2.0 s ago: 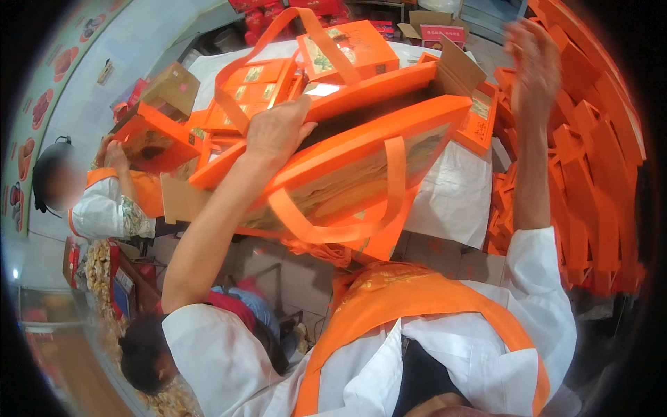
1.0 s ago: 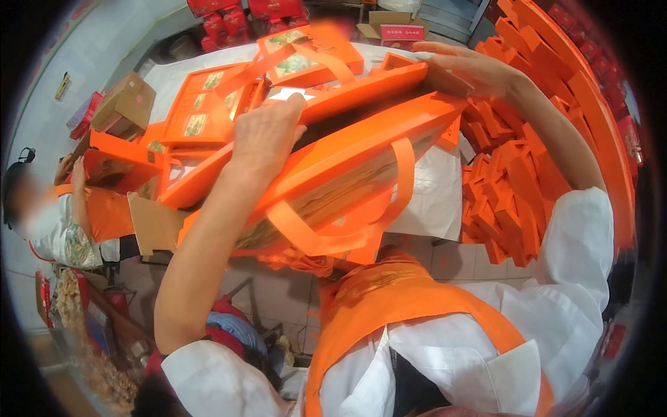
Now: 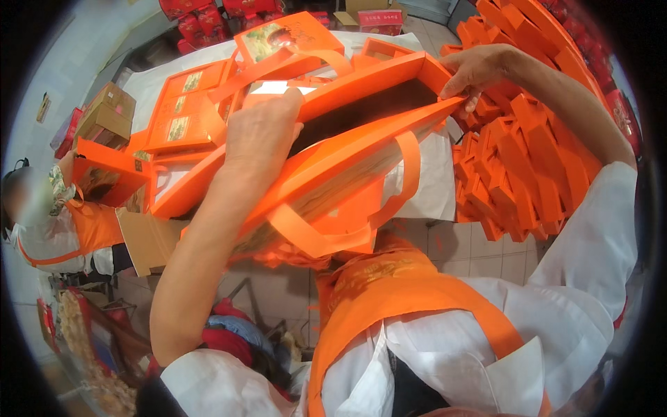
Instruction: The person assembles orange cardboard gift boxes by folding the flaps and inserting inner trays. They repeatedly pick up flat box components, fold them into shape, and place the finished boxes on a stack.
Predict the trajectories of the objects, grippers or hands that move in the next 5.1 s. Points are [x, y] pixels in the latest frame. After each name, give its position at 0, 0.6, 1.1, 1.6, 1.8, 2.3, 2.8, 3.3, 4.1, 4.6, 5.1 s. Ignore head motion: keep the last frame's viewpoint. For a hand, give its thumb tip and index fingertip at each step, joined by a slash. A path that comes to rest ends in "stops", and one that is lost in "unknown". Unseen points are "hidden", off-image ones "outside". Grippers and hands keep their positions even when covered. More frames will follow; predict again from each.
orange gift box with handles and round window: [318, 158] [331, 155] [331, 152] [313, 167] [310, 181] [313, 182] [317, 183] [323, 185] [326, 184] [321, 182] [314, 180]
left hand: [296, 124]/[284, 105] [300, 121]/[288, 99] [292, 129]/[281, 113] [290, 126]/[284, 112] [275, 122]/[265, 107] [195, 209]/[173, 181] [190, 225]/[167, 189] [182, 219]/[158, 215] [202, 263]/[204, 268] [206, 260]/[202, 266] [154, 160]/[141, 158]
right hand: [443, 93]/[434, 87] [436, 55]/[422, 36] [399, 47]/[392, 15] [321, 61]/[299, 14] [314, 104]/[291, 74] [316, 106]/[292, 81] [310, 109]/[298, 88] [307, 111]/[298, 88] [309, 118]/[301, 94] [308, 117]/[298, 94] [315, 117]/[293, 92]

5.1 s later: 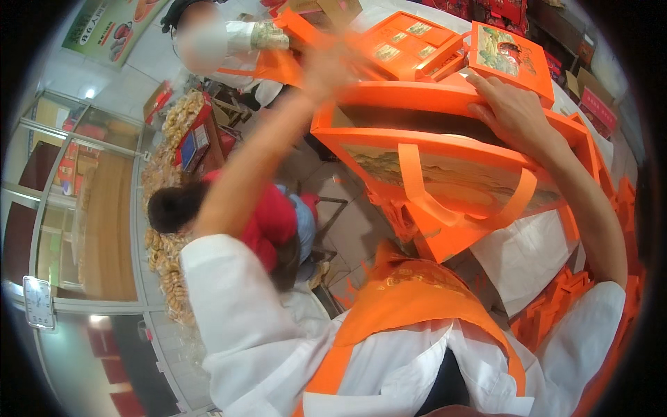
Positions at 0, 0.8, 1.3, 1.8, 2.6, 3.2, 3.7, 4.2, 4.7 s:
orange gift box with handles and round window: [443, 151] [457, 149] [465, 132] [457, 153] [457, 149] [446, 154] [442, 144] stops
small square orange box: hidden hidden hidden [571, 173] [571, 173] [571, 173] [599, 180] [591, 181] [612, 182]
left hand: [345, 48]/[336, 41] [334, 102]/[330, 90] [330, 150]/[327, 130] [398, 219]/[410, 197] [417, 177]/[423, 158] [481, 161]/[483, 141] [579, 174]/[570, 158] [584, 181]/[572, 169] [548, 144]/[547, 121]
right hand: [475, 108]/[471, 79] [581, 114]/[585, 95] [572, 220]/[589, 186] [485, 247]/[495, 224] [505, 223]/[510, 219] [556, 192]/[570, 168] [606, 204]/[596, 184] [590, 204]/[584, 201] [612, 191]/[620, 186]

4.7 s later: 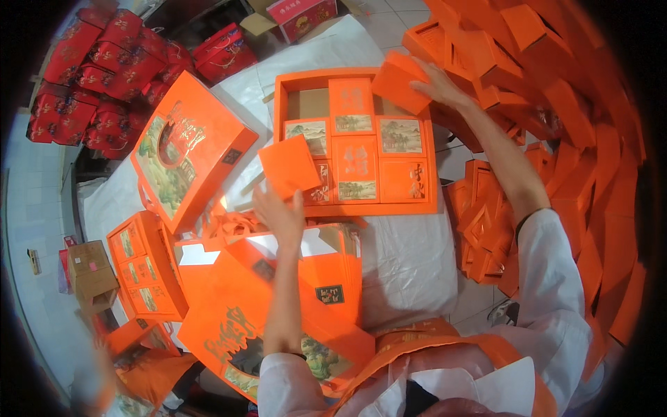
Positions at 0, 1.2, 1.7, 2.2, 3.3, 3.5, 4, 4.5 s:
small square orange box: [404, 82] [395, 96] [380, 99] stops
small square orange box: [289, 167] [289, 167] [296, 160] [284, 128] [285, 88] [296, 107] [293, 103] [291, 101]
left hand: [300, 193]/[269, 179] [302, 204]/[280, 187] [304, 200]/[282, 186] [300, 199]/[276, 185] [304, 198]/[281, 187] stops
right hand: [414, 84]/[414, 59] [411, 85]/[409, 73] [327, 180]/[294, 147] [301, 114]/[293, 105] [302, 78]/[281, 70] [292, 98]/[271, 98] [295, 111]/[279, 81] [307, 114]/[289, 80]

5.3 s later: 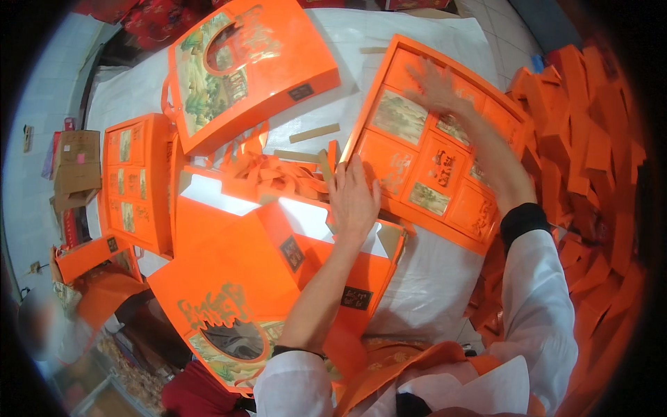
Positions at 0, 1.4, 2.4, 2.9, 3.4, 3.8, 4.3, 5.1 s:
orange gift box with handles and round window: [238, 302] [238, 302] [238, 302] [238, 302] [238, 302] [313, 173] [313, 194] [313, 228]
orange inner tray with compartments: [438, 146] [398, 156] [418, 248] [414, 246] [448, 332] [437, 343] [398, 342] [401, 336]
small square orange box: [411, 73] [458, 390] stops
left hand: [374, 184]/[354, 156] [265, 197]/[252, 151] [316, 353]/[304, 329] [330, 347]/[325, 326] [354, 388]/[331, 354] [286, 289]/[287, 282] [287, 305]/[290, 301] [293, 338]/[302, 342]
right hand: [407, 98]/[405, 65] [520, 232]/[496, 215] [453, 356]/[451, 336] [477, 320]/[475, 301] [502, 358]/[498, 338] [469, 399]/[470, 377] [443, 395]/[441, 376] [429, 393]/[431, 373]

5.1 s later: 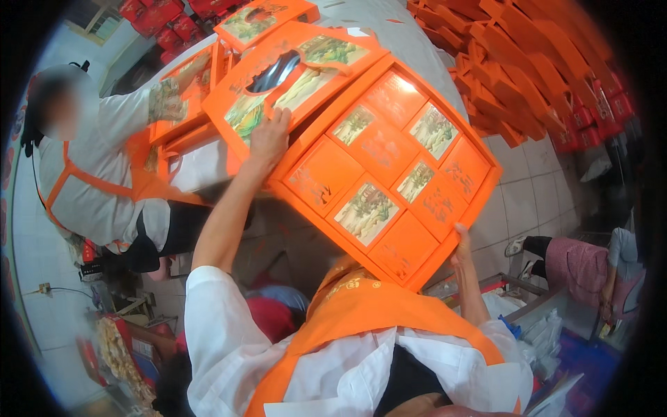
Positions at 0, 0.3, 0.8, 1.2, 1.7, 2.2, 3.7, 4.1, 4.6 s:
orange gift box with handles and round window: [287, 83] [289, 71] [292, 68] [288, 70] [292, 79] [297, 79] [358, 141] [363, 110] [291, 48]
orange inner tray with compartments: [388, 172] [390, 174] [392, 175] [381, 169] [381, 169] [381, 169] [427, 202] [396, 145] [288, 41]
left hand: [283, 131]/[286, 113] [288, 123]/[294, 106] [294, 124]/[296, 108] [291, 131]/[292, 112] [245, 153]/[257, 152] [261, 150]/[265, 145] [335, 251]/[329, 242] [285, 235]/[280, 224] [209, 99]/[199, 113]
right hand: [457, 224]/[448, 214] [453, 224]/[444, 215] [451, 227]/[438, 227] [432, 55]/[425, 57] [373, 45]/[373, 52] [396, 50]/[390, 57] [470, 119]/[458, 115] [480, 73]/[464, 69] [364, 4]/[365, 8]

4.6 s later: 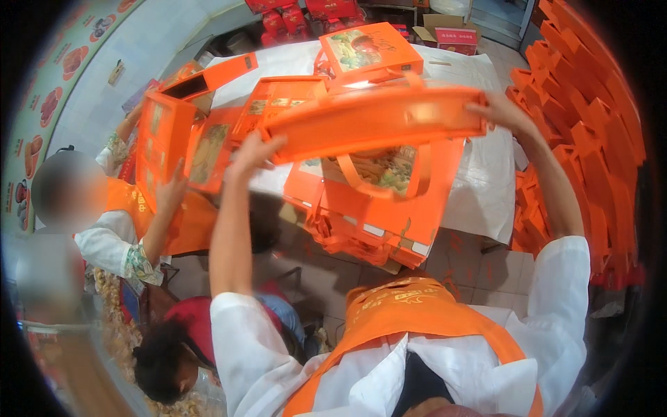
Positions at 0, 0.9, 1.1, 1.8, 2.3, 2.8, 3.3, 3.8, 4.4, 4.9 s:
orange gift box with handles and round window: [373, 125] [380, 125] [380, 132] [381, 173] stops
orange gift box with handles and round window: [369, 52] [369, 52] [369, 52] [376, 43] [382, 54] [380, 47] [376, 53] [381, 53] [383, 50] [415, 57]
left hand: [281, 141]/[273, 142] [314, 158]/[318, 164] [301, 167]/[307, 170] [353, 64]/[349, 61] [355, 66]/[344, 70] [383, 57]/[372, 47] [357, 49]/[341, 49] [347, 53]/[345, 60] [359, 60]/[350, 61] [376, 54]/[370, 53]
right hand: [466, 108]/[469, 109] [454, 154]/[449, 161] [450, 163]/[449, 168] [446, 104]/[450, 98] [447, 102]/[451, 95] [450, 104]/[451, 92] [451, 102]/[452, 92] stops

